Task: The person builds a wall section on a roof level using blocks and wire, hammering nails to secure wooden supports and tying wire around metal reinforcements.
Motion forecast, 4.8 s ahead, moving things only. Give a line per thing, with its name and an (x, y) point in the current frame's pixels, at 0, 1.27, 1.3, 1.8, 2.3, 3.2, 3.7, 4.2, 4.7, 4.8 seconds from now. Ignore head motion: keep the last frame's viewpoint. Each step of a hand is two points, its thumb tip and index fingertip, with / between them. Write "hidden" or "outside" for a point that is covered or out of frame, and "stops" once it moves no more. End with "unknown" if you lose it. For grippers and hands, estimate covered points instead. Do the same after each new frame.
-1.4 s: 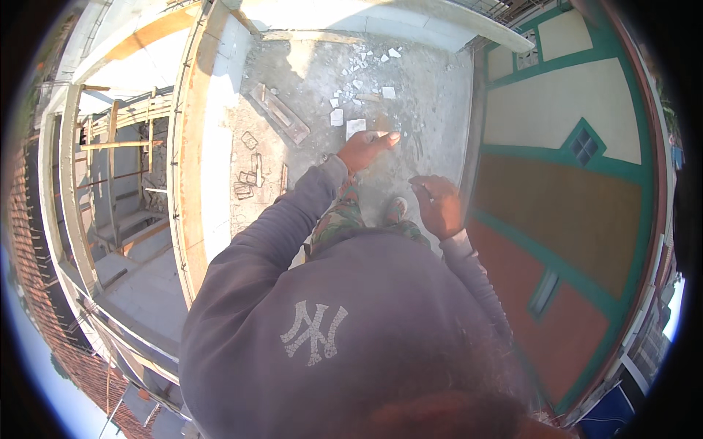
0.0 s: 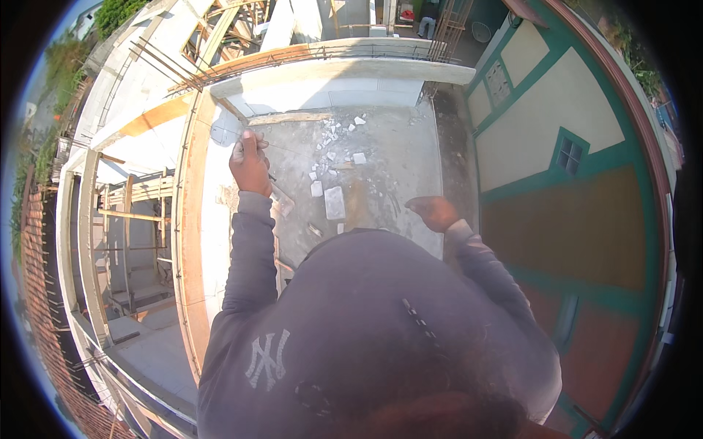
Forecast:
bunch of nails: hidden (308, 209) (307, 211) (288, 208) (297, 235) (293, 209) (306, 221) (309, 224) (302, 234) (300, 236)
thin tie wire: (281, 149) hidden hidden (311, 207) (320, 216) (311, 208) (321, 214) (320, 217) (302, 217) (301, 214)
left hand: (248, 133)/(262, 139) (301, 191)/(313, 173) (302, 191)/(312, 174) (286, 193)/(292, 184) (313, 213)/(320, 220) (308, 208)/(315, 206) (315, 221)/(317, 221) (316, 223)/(318, 223) (298, 221)/(298, 216) (298, 222)/(299, 217)
right hand: (414, 205)/(410, 201) (315, 208)/(323, 213) (313, 210)/(321, 215) (326, 214)/(327, 213) (324, 210)/(328, 210) (316, 213)/(316, 219) (322, 211)/(327, 213) (323, 211)/(326, 216) (302, 214)/(306, 226) (300, 214)/(307, 227)

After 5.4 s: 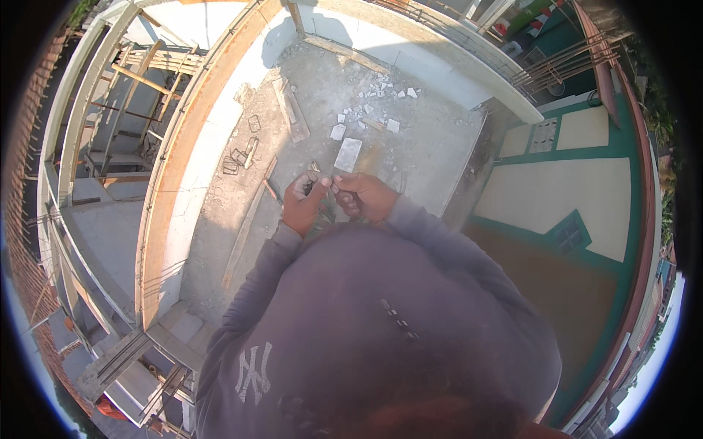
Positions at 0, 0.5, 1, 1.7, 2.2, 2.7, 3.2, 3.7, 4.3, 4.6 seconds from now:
claw hammer with wooden handle: hidden (272, 196) (272, 196) (269, 192) (288, 193) (346, 159) (483, 117) (526, 54) (526, 27) (534, 35)
bunch of nails: (309, 187) (284, 214) (289, 235) (293, 253) (299, 251) (333, 197) (425, 117) (479, 62) (494, 31) (491, 28)
thin tie wire: (331, 181) (294, 205) hidden hidden hidden hidden (444, 129) (493, 65) (504, 33) (490, 48)
left hand: (328, 178)/(329, 183) (297, 201)/(302, 206) (270, 227)/(277, 231) (298, 244)/(298, 246) (307, 241)/(309, 244) (349, 193)/(350, 198) (442, 127)/(436, 130) (496, 68)/(490, 74) (502, 36)/(498, 37) (498, 33)/(494, 35)
right hand: (339, 177)/(339, 193) (304, 200)/(304, 209) (272, 224)/(275, 225) (284, 204)/(281, 202) (299, 199)/(301, 195) (350, 187)/(350, 190) (452, 130)/(449, 132) (501, 68)/(499, 71) (510, 35)/(507, 37) (522, 47)/(520, 47)

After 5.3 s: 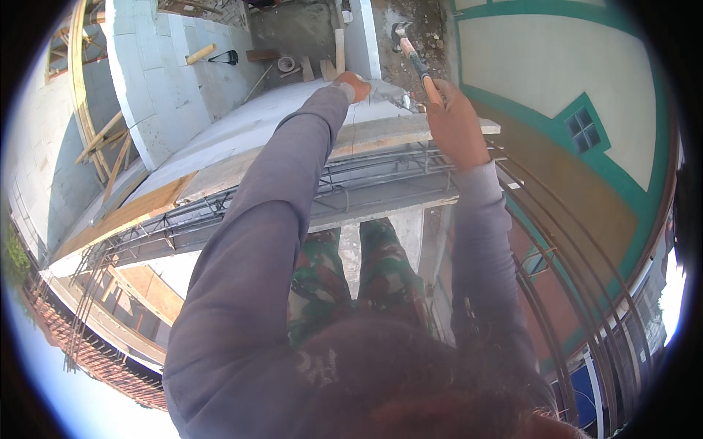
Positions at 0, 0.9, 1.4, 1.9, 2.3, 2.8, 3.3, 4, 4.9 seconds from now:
claw hammer with wooden handle: (417, 65) (384, 73) (387, 76) (395, 84) (384, 73) (388, 96) (393, 65) (388, 76) (386, 88)
thin tie wire: (354, 123) (376, 111) (374, 105) (372, 101) (366, 116) (362, 117) (363, 119) stops
left hand: (369, 89)/(362, 93) (376, 105)/(369, 111) (376, 111)/(367, 116) (363, 119)/(353, 118) (370, 145)/(366, 139) (372, 150)/(369, 141) (371, 149)/(369, 142) stops
right hand: (436, 103)/(435, 81) (407, 105)/(403, 85) (406, 101)/(412, 102) (405, 126)/(406, 99) (399, 100)/(399, 85) (405, 102)/(404, 88) (403, 94)/(406, 80) (403, 101)/(404, 93) (405, 106)/(406, 97)

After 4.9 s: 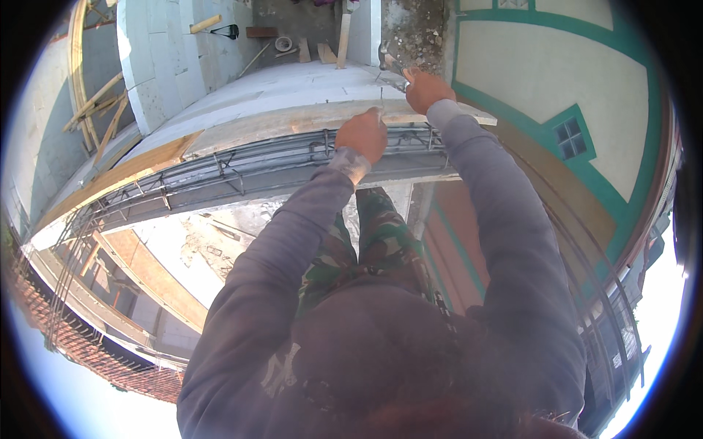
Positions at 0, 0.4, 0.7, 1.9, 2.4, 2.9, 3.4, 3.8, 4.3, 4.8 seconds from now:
claw hammer with wooden handle: (399, 71) (396, 78) (396, 75) (393, 69) (392, 72) (423, 76) (457, 147) (489, 139) (458, 199) (427, 221)
thin tie wire: (381, 97) (381, 97) (382, 96) (384, 95) (383, 100) (388, 94) hidden hidden hidden (410, 177)
left hand: (381, 126)/(376, 119) (379, 124)/(375, 118) (380, 124)/(375, 118) (379, 122)/(374, 116) (378, 121)/(372, 118) (379, 115)/(372, 114) (415, 98)/(409, 98) (425, 116)/(422, 114) (423, 157)/(421, 162) (409, 191)/(406, 194)
right hand: (414, 89)/(415, 82) (411, 87)/(413, 78) (412, 88)/(412, 81) (410, 85)/(411, 83) (406, 87)/(407, 84) (416, 118)/(423, 121) (428, 186)/(418, 175) (461, 192)/(459, 197) (435, 236)/(435, 238) (405, 242)/(405, 243)

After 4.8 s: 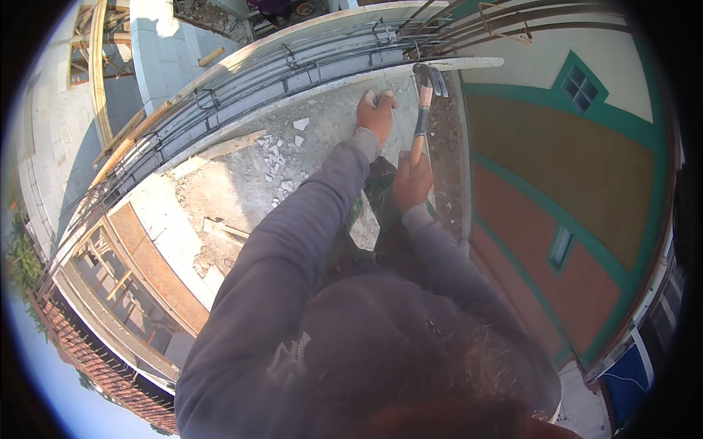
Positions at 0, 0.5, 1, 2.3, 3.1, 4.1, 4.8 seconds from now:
claw hammer with wooden handle: (422, 119) (409, 114) (396, 92) hidden hidden hidden hidden
left hand: (390, 92)/(391, 101) (386, 97)/(385, 100) (377, 85)/(376, 89) (380, 101)/(381, 99) (262, 232)/(261, 228) (252, 224)/(256, 227) (250, 215)/(251, 209)
right hand: (404, 153)/(407, 158) (386, 131)/(386, 137) (375, 104)/(373, 112) (389, 108)/(388, 106) (367, 52)/(367, 51) (307, 90)/(312, 81) (334, 63)/(339, 59)

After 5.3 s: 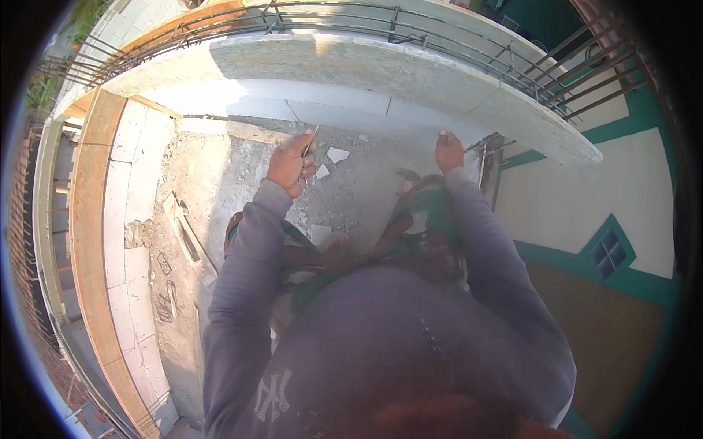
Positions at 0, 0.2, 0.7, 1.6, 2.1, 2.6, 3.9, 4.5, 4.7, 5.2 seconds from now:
bunch of nails: (306, 151) (377, 142) (432, 151) hidden hidden hidden hidden hidden hidden hidden
thin tie wire: (470, 112) (463, 122) (454, 146) hidden hidden hidden hidden hidden hidden hidden
left hand: (312, 132)/(315, 141) (392, 141)/(390, 144) (446, 160)/(444, 160) (437, 147)/(433, 141) (414, 151)/(413, 149) (432, 159)/(424, 160) (438, 178)/(431, 179) (440, 173)/(436, 178) (442, 171)/(437, 174) (439, 176)/(434, 177)
right hand: (442, 131)/(440, 138) (445, 145)/(443, 150) (450, 167)/(443, 174) (432, 164)/(432, 169) (426, 166)/(420, 166) (420, 164)/(422, 163) (448, 175)/(444, 171) (437, 168)/(439, 174) (445, 169)/(449, 174) (450, 175)/(445, 178)

